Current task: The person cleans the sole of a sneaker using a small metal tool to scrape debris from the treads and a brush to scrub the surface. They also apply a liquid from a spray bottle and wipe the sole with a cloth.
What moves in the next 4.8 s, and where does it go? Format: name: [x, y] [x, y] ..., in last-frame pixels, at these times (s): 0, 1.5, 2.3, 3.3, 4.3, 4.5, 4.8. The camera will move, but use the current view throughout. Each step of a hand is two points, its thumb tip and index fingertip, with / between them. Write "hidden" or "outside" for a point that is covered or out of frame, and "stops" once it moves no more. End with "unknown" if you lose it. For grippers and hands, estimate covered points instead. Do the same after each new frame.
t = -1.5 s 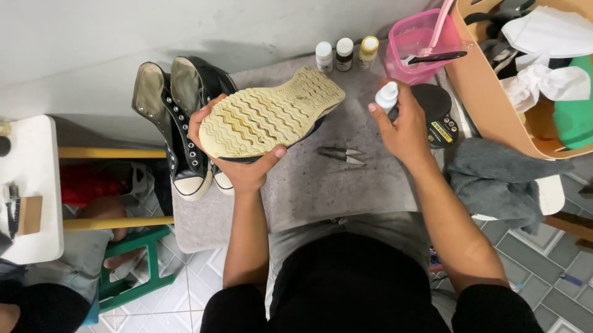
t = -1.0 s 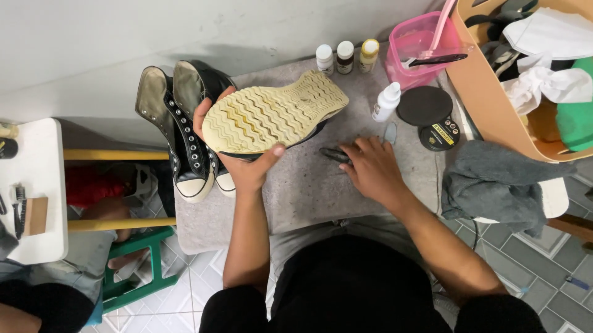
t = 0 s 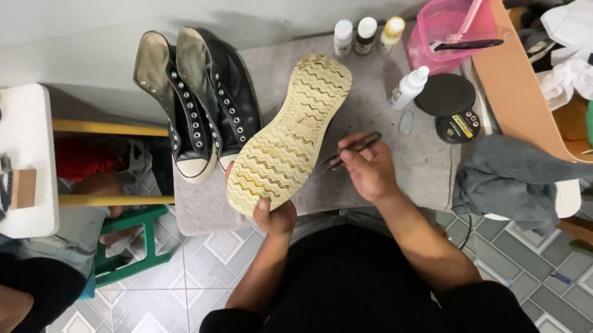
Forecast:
blue sneaker with cream sole: [291, 137] [268, 110] [268, 110] [265, 107] [193, 81] [212, 87] [266, 147]
small black metal snips: [350, 151] [333, 174] [323, 174] [320, 160] [319, 97] [329, 109] [329, 109]
black-handled brush with white head: [465, 44] [465, 44] [465, 44] [465, 44] [465, 44] [465, 44] [456, 67]
left hand: [251, 198]/[225, 164] [163, 168]/[150, 80] [165, 169]/[151, 81] [169, 175]/[152, 87] [211, 166]/[186, 92] [219, 191]/[184, 131] [234, 218]/[193, 178]
right hand: [343, 152]/[341, 141] [310, 182]/[322, 169] [310, 180]/[327, 169] [325, 183]/[328, 164] [333, 103]/[332, 95] [331, 132]/[337, 107] [485, 47]/[483, 45]

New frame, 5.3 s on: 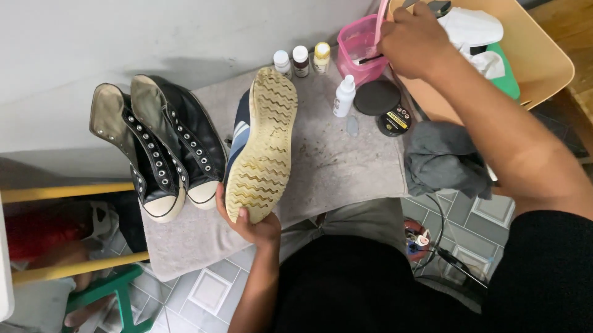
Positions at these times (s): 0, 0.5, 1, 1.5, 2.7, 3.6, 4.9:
blue sneaker with cream sole: [263, 143] [271, 145] [279, 131] [274, 127] [270, 123] stops
black-handled brush with white head: [372, 58] [389, 49] [389, 51] [335, 158] [304, 176] [308, 175] [293, 161]
left hand: [242, 211]/[217, 186] [266, 215]/[255, 177] [279, 181]/[266, 159] [274, 180]/[252, 161] [265, 174]/[254, 158] [259, 172]/[252, 158] [240, 158]/[257, 153]
right hand: [399, 52]/[387, 54] [403, 50]/[416, 47] [394, 62]/[408, 52] [349, 169]/[353, 167] [311, 188]/[318, 188] [318, 185]/[329, 189] [306, 161]/[320, 167]

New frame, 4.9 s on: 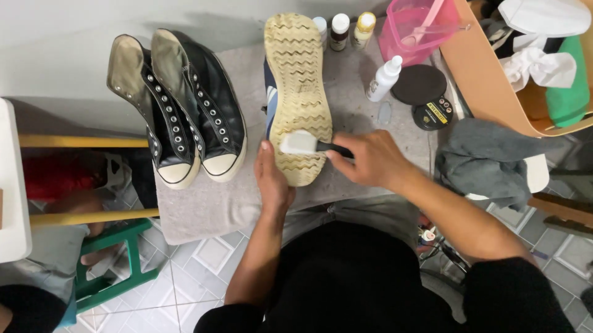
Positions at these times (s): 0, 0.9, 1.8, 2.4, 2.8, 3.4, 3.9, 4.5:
white spray bottle: [384, 79] [384, 79] [384, 79] [384, 79] [387, 76] [328, 158] [322, 174] [329, 160]
black-handled brush with white head: [319, 146] [319, 157] [306, 165] [362, 126] stops
left hand: [262, 135]/[280, 131] [315, 168]/[278, 133] [314, 168]/[280, 133] [312, 168]/[275, 131] [288, 162]/[279, 132] [256, 152]/[268, 129] stops
right hand: [331, 147]/[345, 156] [326, 168]/[335, 172] [313, 173]/[329, 175] [367, 143]/[372, 138] [372, 83]/[400, 49] [328, 168]/[306, 141] [325, 188]/[298, 161] [327, 172]/[308, 144]

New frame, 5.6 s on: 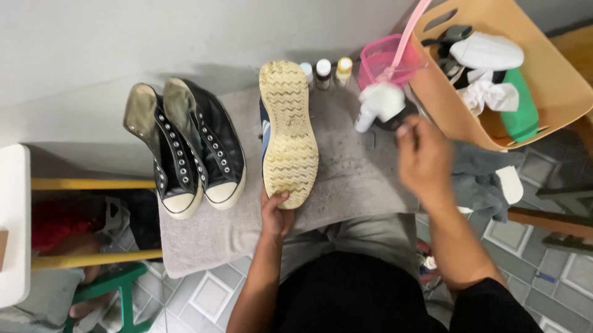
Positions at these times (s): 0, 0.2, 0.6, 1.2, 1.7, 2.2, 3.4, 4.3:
black-handled brush with white head: [394, 116] [402, 55] [391, 65] [337, 163] [324, 162] [320, 180] [321, 186] [316, 202]
left hand: [289, 193]/[277, 164] [289, 192]/[277, 161] [290, 194]/[281, 162] [298, 199]/[282, 169] [298, 197]/[282, 171] [296, 198]/[282, 172] [288, 200]/[284, 169] [261, 175]/[273, 162]
right hand: [403, 125]/[403, 125] [405, 63]/[411, 57] [396, 70]/[398, 61] [345, 169]/[344, 160] [328, 169]/[332, 165] [325, 187]/[327, 191] [327, 190]/[330, 193] [322, 205]/[328, 208]

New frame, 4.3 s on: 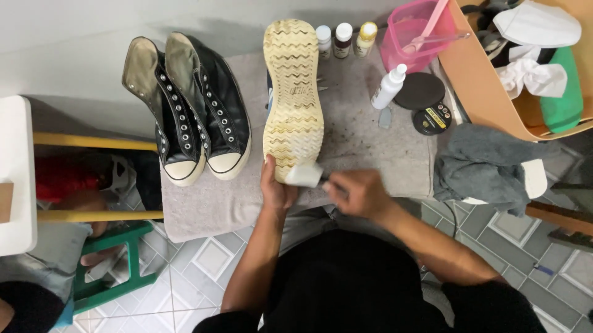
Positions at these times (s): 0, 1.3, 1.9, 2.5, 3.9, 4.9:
black-handled brush with white head: [322, 181] [331, 170] [334, 159] [330, 165] [325, 145] [331, 117]
right hand: [327, 185]/[333, 188] [334, 180]/[338, 178] [335, 168]/[340, 171] [335, 170]/[341, 179] [330, 151]/[335, 154] [334, 123]/[343, 127]

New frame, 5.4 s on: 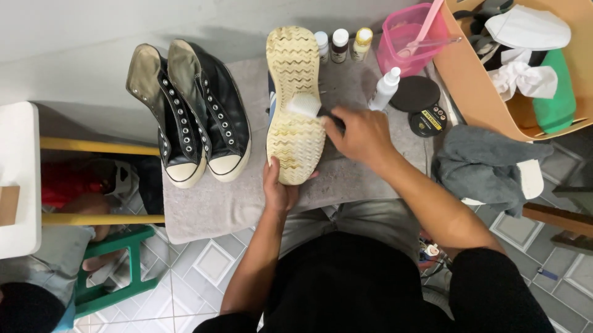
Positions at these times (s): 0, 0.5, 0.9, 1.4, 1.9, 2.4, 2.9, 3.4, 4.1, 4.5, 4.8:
white spray bottle: [385, 89] [385, 89] [385, 89] [385, 89] [385, 89] [385, 89] [385, 89] [385, 89] [387, 87] [332, 151] [310, 153]
black-handled brush with white head: [321, 112] [313, 117] [313, 116] [308, 114] [307, 118] [316, 134] [304, 146] [336, 120] [355, 134] stops
left hand: [268, 152]/[283, 144] [271, 153]/[285, 141] [269, 153]/[285, 142] [269, 151]/[284, 141] [269, 152]/[287, 141] [260, 153]/[291, 140] [256, 152]/[292, 139] [254, 155]/[290, 141] [258, 156]/[286, 143] [265, 155]/[287, 139] [270, 156]/[284, 137]
right hand: [324, 117]/[334, 118] [322, 125]/[328, 124] [321, 119]/[332, 126] [318, 118]/[327, 121] [316, 125]/[323, 126] [324, 140]/[330, 139] [312, 149]/[322, 150] [344, 125]/[344, 126] [376, 91]/[399, 59] [332, 160]/[321, 132] [316, 158]/[288, 137]

